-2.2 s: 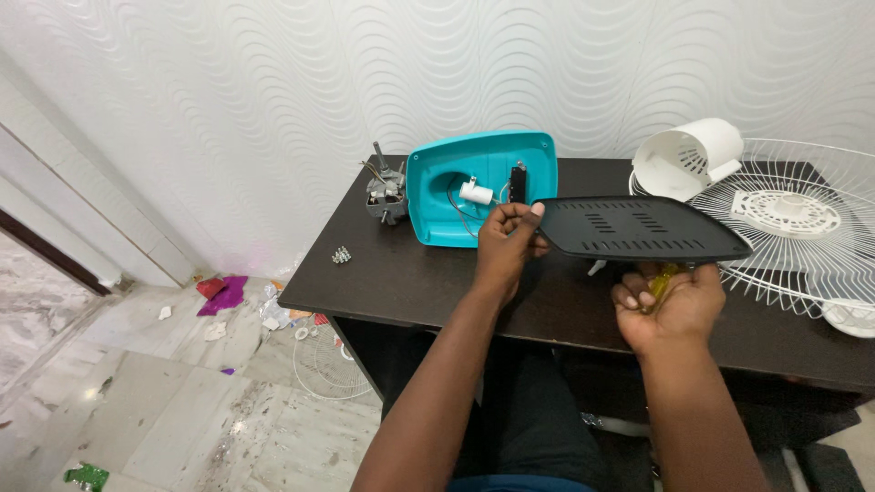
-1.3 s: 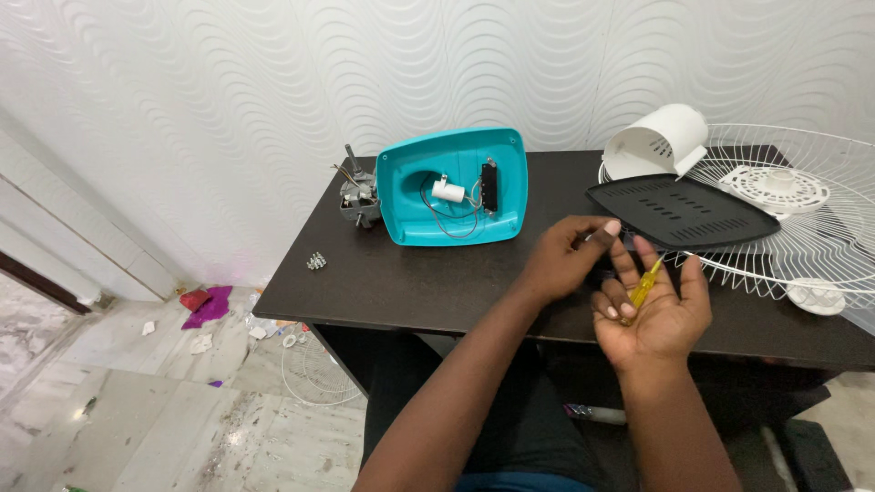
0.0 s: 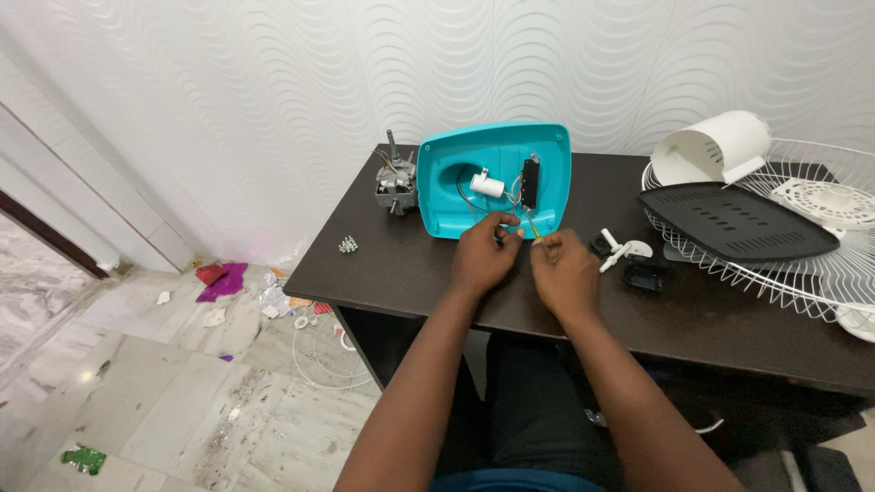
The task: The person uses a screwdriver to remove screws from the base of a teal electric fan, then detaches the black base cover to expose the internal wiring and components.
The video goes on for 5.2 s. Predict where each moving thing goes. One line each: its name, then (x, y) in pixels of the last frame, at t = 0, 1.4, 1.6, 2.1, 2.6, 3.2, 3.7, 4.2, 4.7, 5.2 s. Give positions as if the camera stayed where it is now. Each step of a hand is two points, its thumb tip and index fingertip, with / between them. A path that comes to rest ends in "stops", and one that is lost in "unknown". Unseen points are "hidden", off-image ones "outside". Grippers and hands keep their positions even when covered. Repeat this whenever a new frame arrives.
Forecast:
left hand: (521, 234)/(514, 223) (526, 248)/(521, 245) stops
right hand: (537, 244)/(546, 243) (539, 241)/(546, 242) (539, 241)/(547, 243) (538, 243)/(549, 238) (532, 240)/(549, 248) (536, 245)/(537, 233) (535, 238)/(545, 239) (537, 245)/(539, 222) (535, 236)/(552, 220) (531, 243)/(548, 220)

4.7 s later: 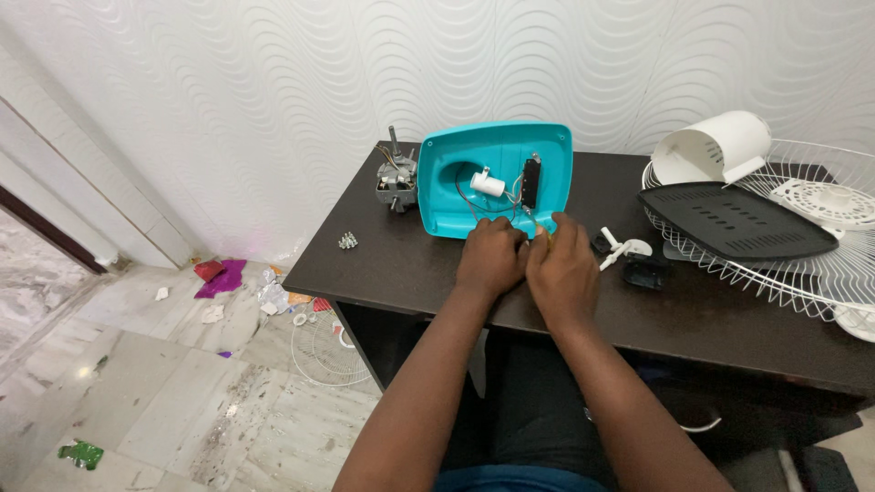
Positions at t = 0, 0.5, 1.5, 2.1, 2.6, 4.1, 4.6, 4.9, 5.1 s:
yellow screwdriver: (537, 227) (541, 233) (547, 237) (559, 224) stops
left hand: (526, 243)/(523, 244) (530, 242)/(524, 244) (526, 236)/(525, 215) (534, 225)/(519, 219) (534, 217)/(521, 218) (529, 222)/(520, 229) stops
right hand: (538, 232)/(555, 215) (533, 238)/(552, 215) (540, 242)/(561, 220) (565, 231)/(570, 226) (559, 226)/(568, 226) (555, 231)/(562, 231) stops

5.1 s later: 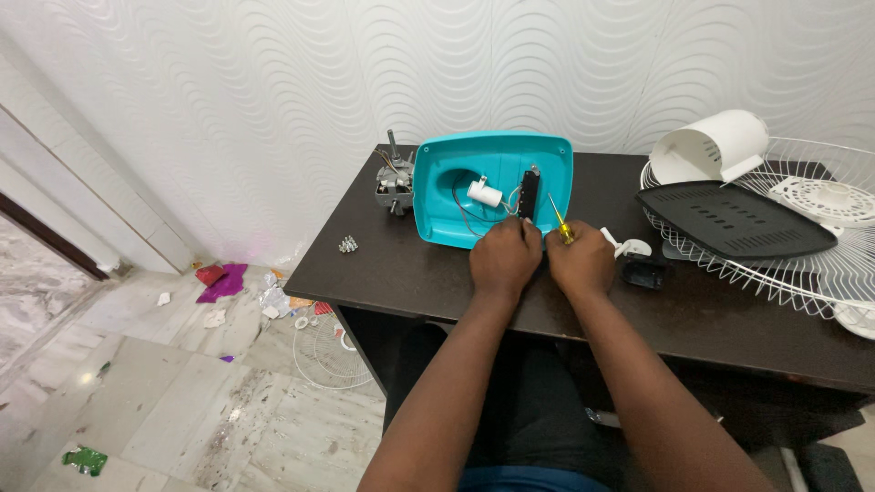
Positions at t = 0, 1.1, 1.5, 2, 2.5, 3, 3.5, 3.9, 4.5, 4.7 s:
yellow screwdriver: (562, 224) (562, 225) (562, 225) (562, 225) (563, 225) (574, 220) (576, 218) (563, 221) (577, 211) (575, 212)
left hand: (528, 222)/(518, 234) (529, 223)/(519, 234) (529, 221)/(518, 233) (529, 222)/(518, 234) (533, 231)/(522, 235) (500, 242)/(488, 245) (464, 237)/(453, 237) (453, 236)/(441, 238) (439, 231)/(430, 235) (426, 232)/(423, 223)
right hand: (553, 232)/(560, 231) (553, 233)/(562, 231) (553, 233)/(560, 232) (554, 233)/(561, 232) (554, 233)/(561, 231) (563, 230)/(574, 240) (567, 228)/(577, 238) (557, 230)/(569, 237) (562, 221)/(583, 223) (561, 223)/(580, 223)

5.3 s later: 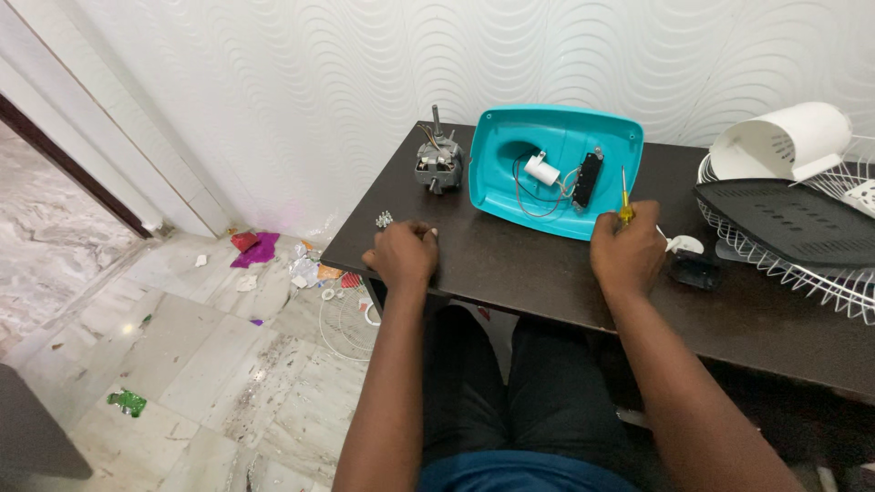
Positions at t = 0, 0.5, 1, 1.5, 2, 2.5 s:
small metal screw: (433, 231) (419, 230) (408, 228) (398, 226) (388, 223) (388, 222)
left hand: (431, 232)/(426, 229) (419, 235)/(410, 234) (424, 232)/(395, 241) (399, 229)/(377, 243) stops

